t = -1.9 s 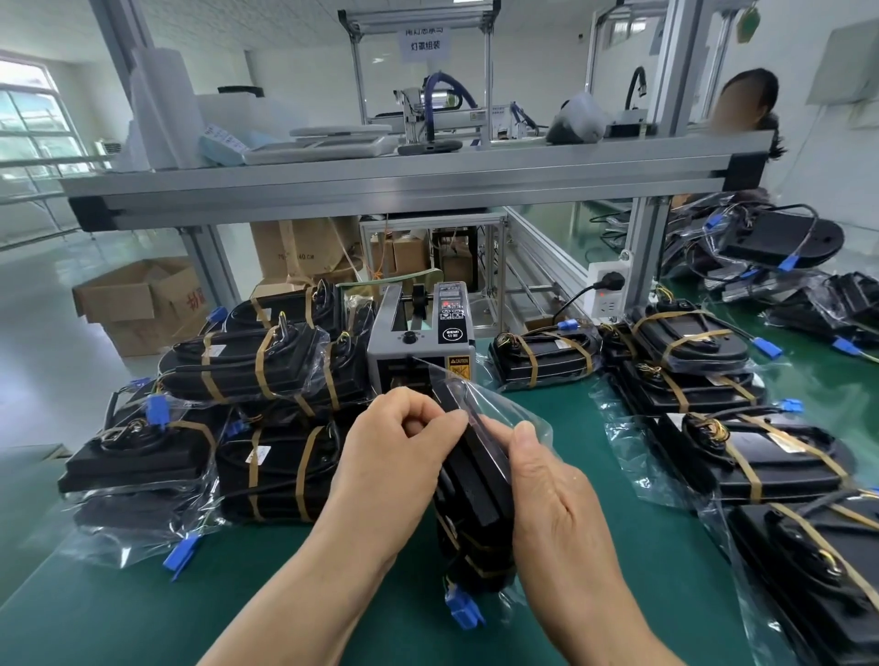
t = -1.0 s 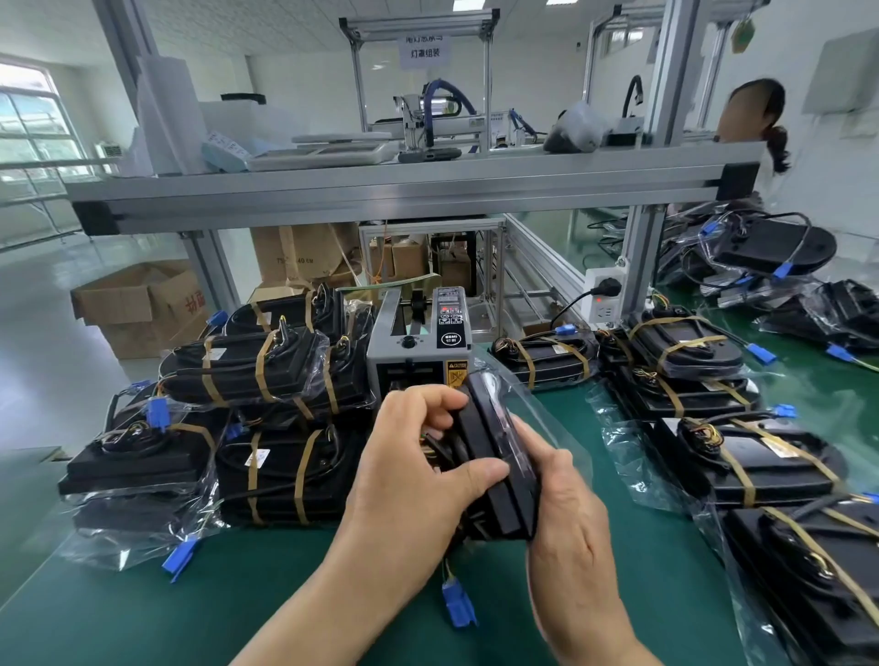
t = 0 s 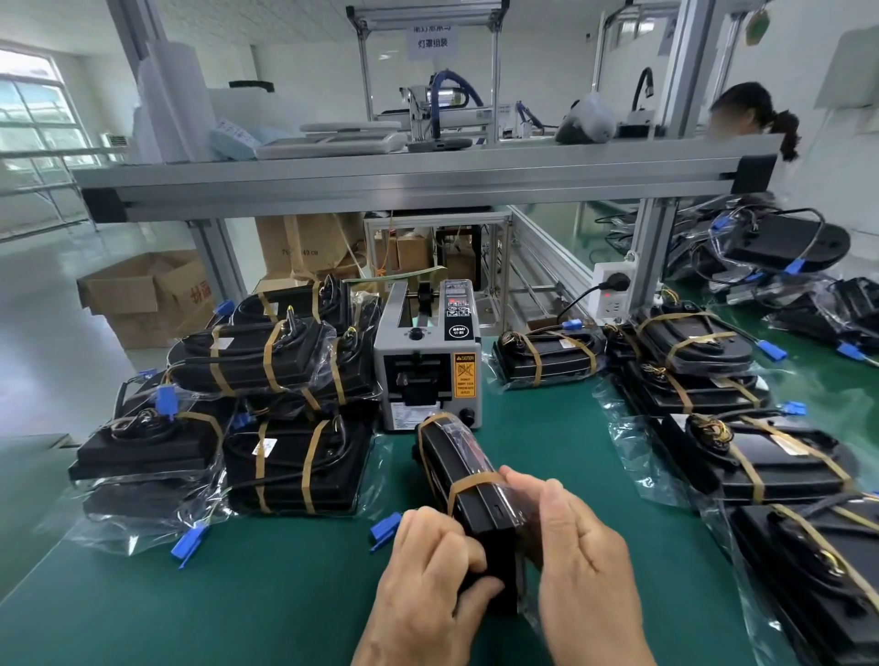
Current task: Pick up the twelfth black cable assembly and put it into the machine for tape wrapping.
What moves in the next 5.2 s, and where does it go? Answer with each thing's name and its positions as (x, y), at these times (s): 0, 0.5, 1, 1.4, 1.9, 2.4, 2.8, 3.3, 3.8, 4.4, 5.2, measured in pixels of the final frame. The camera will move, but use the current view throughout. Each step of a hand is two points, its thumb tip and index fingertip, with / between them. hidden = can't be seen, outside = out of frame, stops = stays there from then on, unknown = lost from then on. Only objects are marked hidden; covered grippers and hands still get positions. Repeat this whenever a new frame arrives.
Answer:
left hand: (502, 570)/(473, 564) (411, 390)/(430, 415) (422, 372)/(421, 376) (419, 371)/(415, 374) (460, 477)/(460, 499) (492, 493)/(493, 516) (502, 492)/(497, 510) (501, 495)/(490, 512) (493, 503)/(471, 483) (523, 519)/(479, 492) (518, 526)/(482, 490)
right hand: (546, 482)/(496, 478) (496, 521)/(499, 474) (494, 520)/(501, 479) (495, 521)/(505, 480) (509, 497)/(499, 463) (519, 495)/(495, 467) (514, 497)/(494, 467) (510, 501)/(491, 469) (506, 508)/(486, 475) (500, 475)/(505, 432) (462, 402)/(471, 421)

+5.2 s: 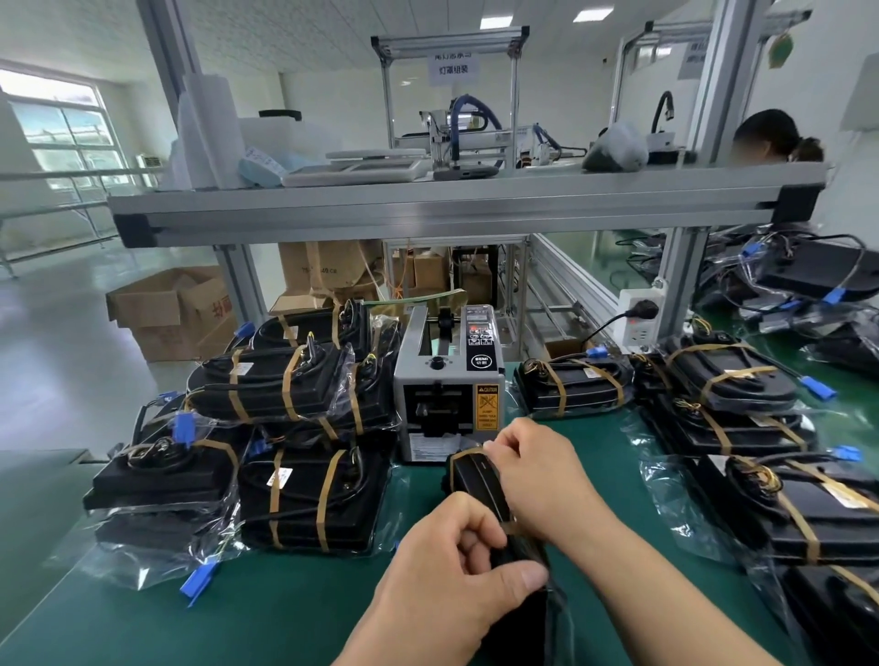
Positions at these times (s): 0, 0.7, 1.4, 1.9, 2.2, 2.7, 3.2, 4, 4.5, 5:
black cable assembly with tan bands and clear plastic: (505, 549) (502, 541) (504, 555) (504, 551) (501, 549) (502, 551) (511, 549) (506, 566) (518, 554) (420, 629)
left hand: (552, 590)/(511, 543) (440, 401)/(441, 406) (483, 447)/(485, 459) (491, 447)/(481, 459) (489, 447)/(479, 461) (484, 445)/(477, 437) (502, 455)/(486, 449) (502, 460)/(473, 464) (505, 457)/(480, 464) (342, 569)/(356, 526)
right hand: (485, 438)/(495, 459) (498, 433)/(504, 459) (494, 439)/(504, 467) (494, 438)/(500, 464) (489, 437)/(497, 463) (490, 438)/(495, 463) (495, 440)/(502, 464) (484, 453)/(481, 462) (488, 593)/(506, 505) (518, 642)/(500, 615)

